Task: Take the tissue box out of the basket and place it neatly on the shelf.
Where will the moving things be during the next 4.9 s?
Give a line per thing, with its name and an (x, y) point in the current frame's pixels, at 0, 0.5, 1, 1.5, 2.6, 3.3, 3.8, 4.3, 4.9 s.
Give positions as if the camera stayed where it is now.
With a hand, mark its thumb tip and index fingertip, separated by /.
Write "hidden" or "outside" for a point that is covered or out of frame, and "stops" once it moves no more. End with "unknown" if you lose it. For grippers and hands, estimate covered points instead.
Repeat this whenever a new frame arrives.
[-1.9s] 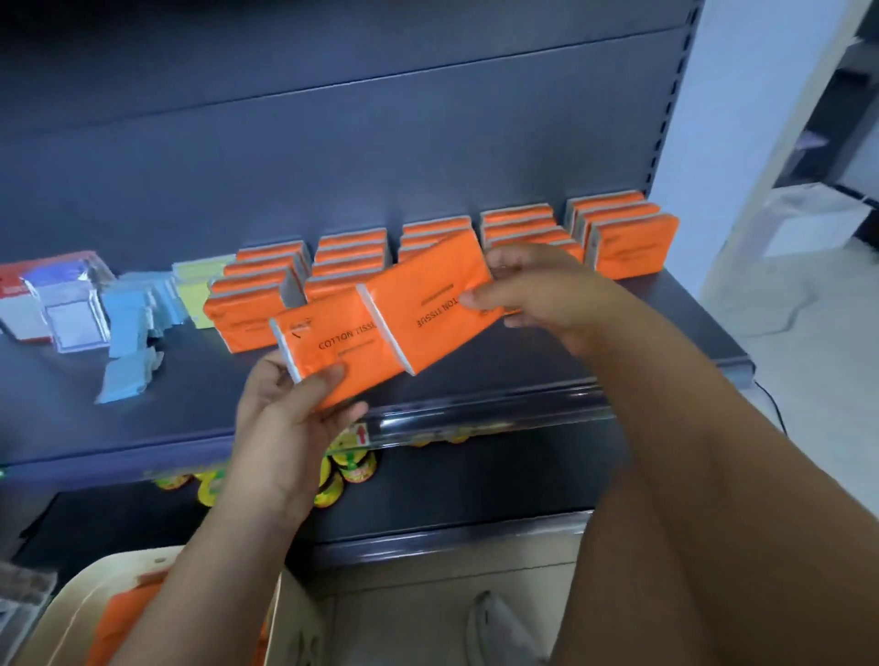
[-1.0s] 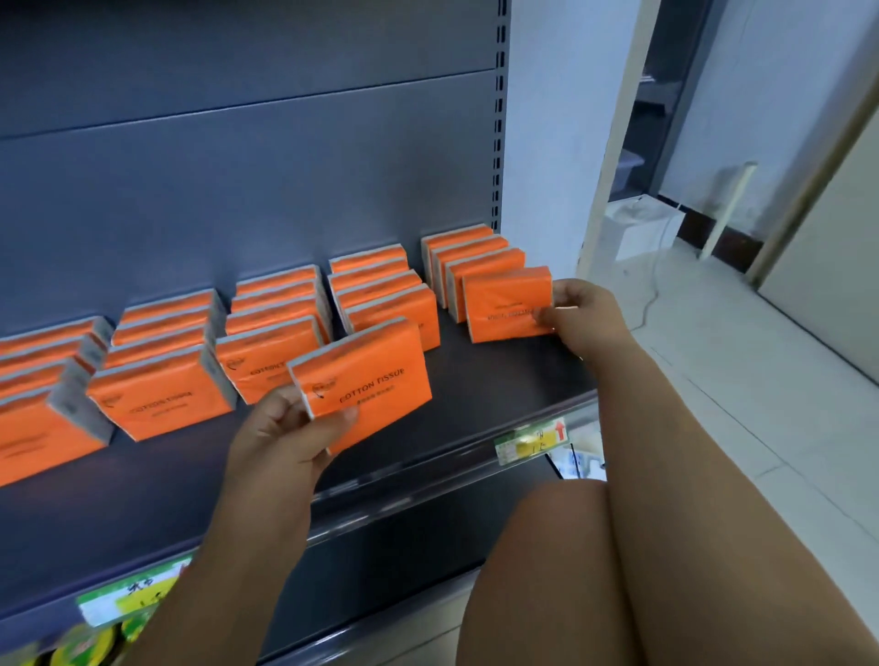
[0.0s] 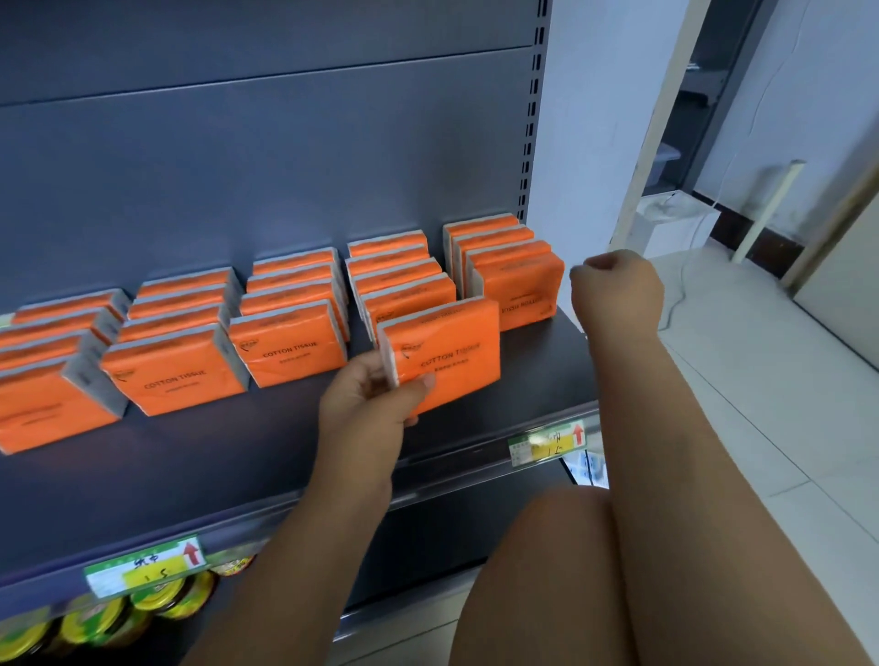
orange tissue pack: (442, 354) (520, 326) (531, 306) (539, 306) stops
left hand: (426, 380)/(413, 355) (504, 354)/(489, 339) (550, 333)/(531, 296) (373, 342)/(360, 307) outside outside outside outside outside
right hand: (587, 278)/(579, 277) (567, 299)/(591, 299) (566, 293)/(574, 296) (380, 250)/(401, 228) outside outside outside outside outside

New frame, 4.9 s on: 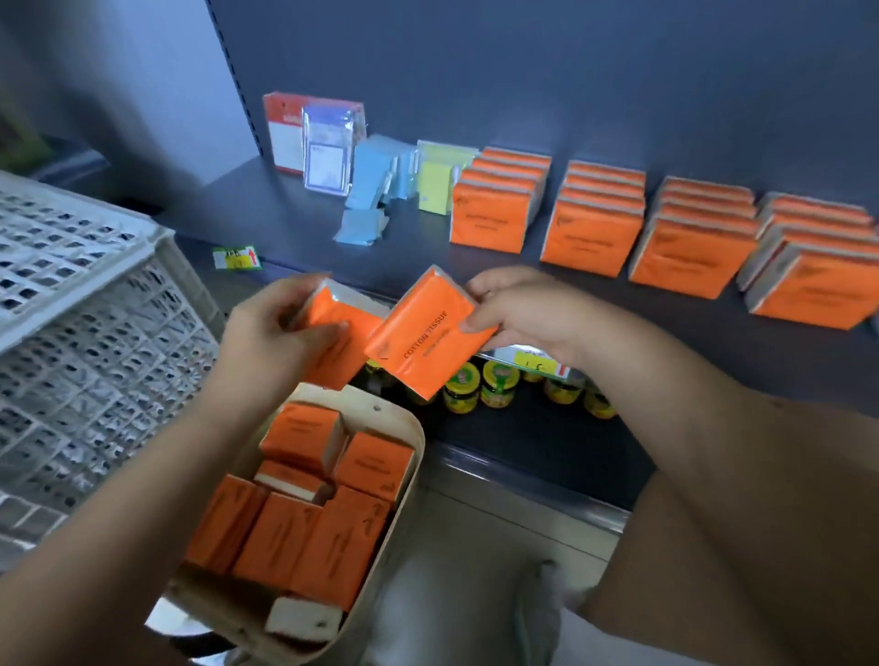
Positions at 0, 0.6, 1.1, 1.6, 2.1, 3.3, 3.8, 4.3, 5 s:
orange tissue pack: (338, 334) (604, 282) (724, 303) (746, 313) (725, 280) (700, 271) stops
orange tissue pack: (430, 334) (731, 325) outside (848, 311) (831, 311) (854, 311) stops
left hand: (344, 333)/(338, 290) (611, 277)/(631, 227) (743, 287)/(767, 245) (771, 309)/(794, 277) (724, 278)/(753, 250) (651, 263)/(622, 221) (387, 364)/(343, 325) (255, 529)/(235, 502) (213, 520)/(197, 498)
right hand: (467, 331)/(456, 313) (792, 347)/(771, 312) outside outside outside (671, 268)/(687, 236) (413, 328)/(415, 284) (300, 506)/(312, 491) (324, 533)/(320, 509)

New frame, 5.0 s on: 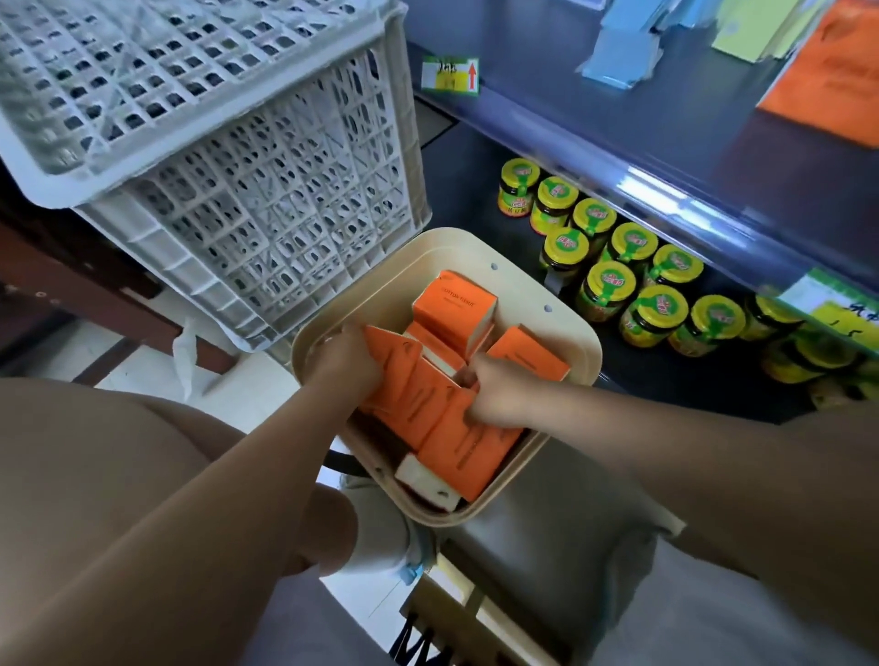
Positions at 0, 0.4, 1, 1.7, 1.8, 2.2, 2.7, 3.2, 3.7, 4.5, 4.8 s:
orange tissue pack: (387, 367) (396, 366) (442, 239) (732, 208) (763, 212) outside (866, 98) (815, 88) (802, 97) (804, 95) (815, 100)
orange tissue pack: (470, 442) (462, 424) (538, 254) outside outside outside outside outside outside outside outside
left hand: (368, 364)/(355, 337) (399, 368)/(376, 346) (430, 247)/(414, 244) (702, 243)/(720, 238) (744, 244)/(728, 217) outside (875, 103)/outside (835, 97)/(820, 58) (825, 105)/(826, 57) (837, 102)/(817, 57) (870, 76)/(866, 35)
right hand: (468, 416)/(466, 391) (459, 392)/(476, 386) (588, 237)/(587, 215) outside outside outside outside outside outside outside outside

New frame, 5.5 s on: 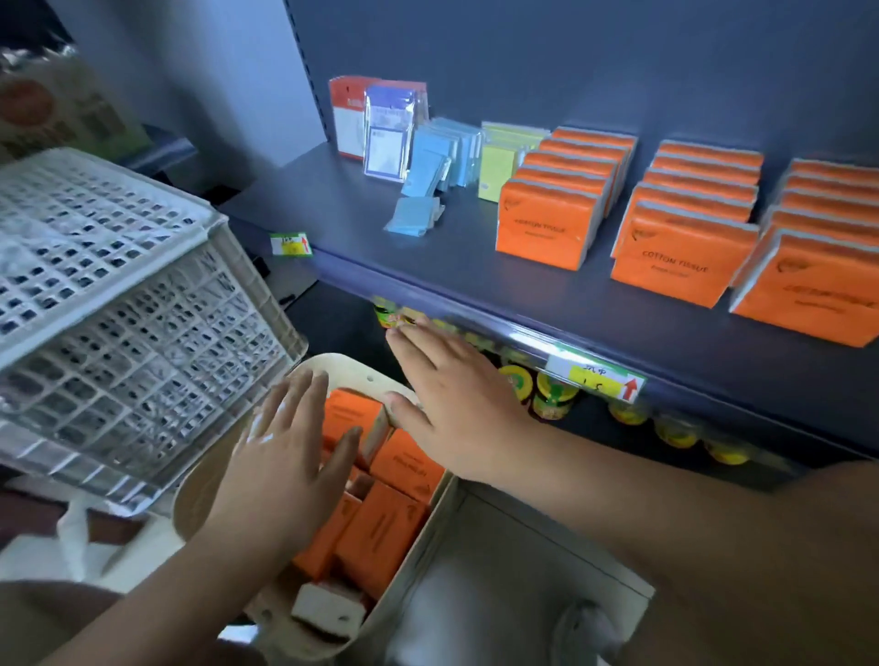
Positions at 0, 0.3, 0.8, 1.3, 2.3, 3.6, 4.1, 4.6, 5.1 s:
orange tissue pack: hidden hidden (266, 480) (262, 498) (259, 465) (499, 244) (528, 236) (537, 239) (537, 240)
orange tissue pack: (327, 536) (327, 536) (327, 536) (299, 543) (345, 425) (606, 252) (651, 229) (696, 235) (663, 271)
left hand: (354, 428)/(319, 376) (308, 480)/(285, 430) (283, 505)/(274, 487) (285, 494)/(294, 471) (263, 423)/(250, 412) (466, 242)/(469, 212) (491, 231)/(501, 210) (496, 236)/(502, 218) (574, 261)/(581, 231)
right hand: (390, 389)/(396, 328) (326, 456)/(325, 403) (350, 508)/(358, 493) (303, 516)/(301, 508) (333, 380)/(343, 386) (638, 225)/(644, 212) (681, 211)/(686, 196) (728, 222)/(723, 191) (690, 267)/(689, 217)

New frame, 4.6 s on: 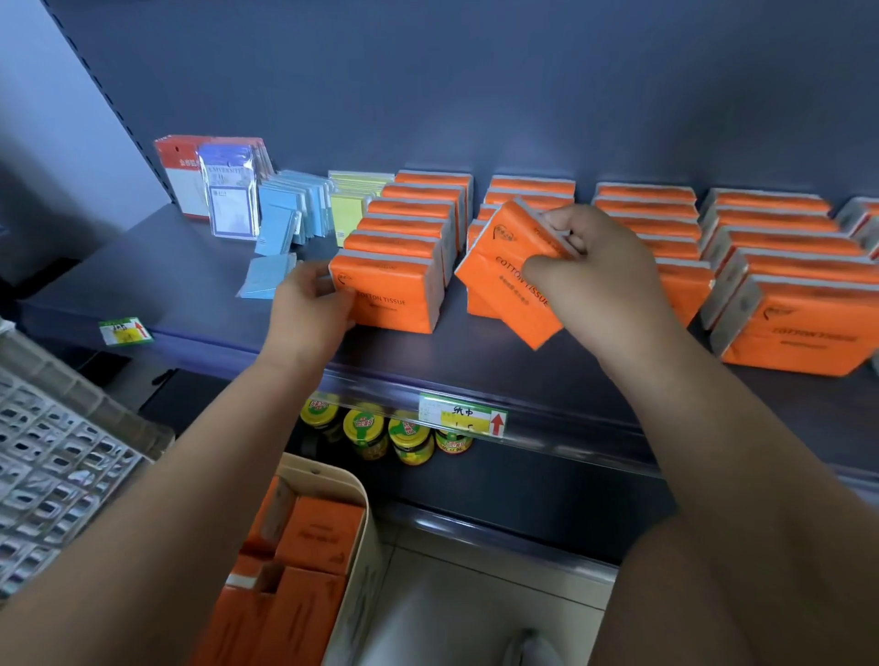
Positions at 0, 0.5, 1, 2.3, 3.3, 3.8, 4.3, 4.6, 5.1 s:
orange tissue pack: (518, 272) (505, 304) (498, 303) (504, 308) stops
orange tissue pack: (251, 573) (251, 573) (251, 573) (251, 573) (251, 573) (248, 566) (146, 573) (143, 556) (321, 450)
orange tissue pack: (269, 514) (269, 514) (269, 514) (269, 514) (245, 503) (208, 479) (156, 446) (155, 438) (438, 337)
left hand: (344, 292)/(347, 273) (405, 319)/(406, 288) (477, 349)/(475, 304) (106, 625)/(86, 598) (242, 586)/(223, 542) (232, 588)/(224, 566) (122, 565)/(111, 571) (92, 554)/(96, 563) (314, 441)/(289, 418)
right hand: (533, 261)/(525, 232) (521, 301)/(512, 253) (531, 300)/(518, 263) (153, 590)/(169, 530) (230, 508)/(253, 514) unknown

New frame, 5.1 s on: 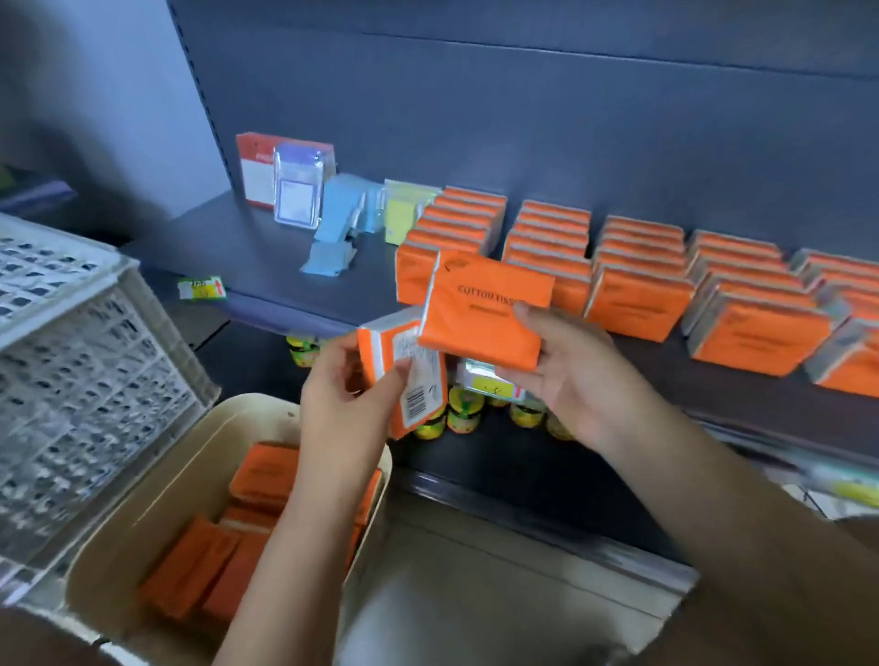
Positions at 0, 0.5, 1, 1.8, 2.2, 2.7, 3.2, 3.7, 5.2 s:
orange tissue pack: (405, 371) (657, 338) (667, 330) (644, 339) (650, 327) (647, 328) (651, 322) (625, 320) (625, 320)
orange tissue pack: (486, 309) (787, 314) (796, 300) (786, 282) (794, 283) (794, 286) (833, 334) (836, 347) (809, 353)
left hand: (403, 362)/(387, 343) (624, 370)/(622, 345) (641, 361)/(660, 354) (646, 345)/(645, 351) (626, 335)/(674, 309) (616, 319)/(675, 302) (649, 317)/(678, 297) (769, 365)/(810, 336) (619, 393)/(599, 336)
right hand: (513, 311)/(508, 302) (821, 327)/(819, 293) (830, 314)/(811, 291) (806, 292)/(814, 285) (818, 299)/(821, 281) (824, 301)/(810, 273) outside/(868, 307) (849, 326)/(838, 336) (652, 342)/(673, 305)

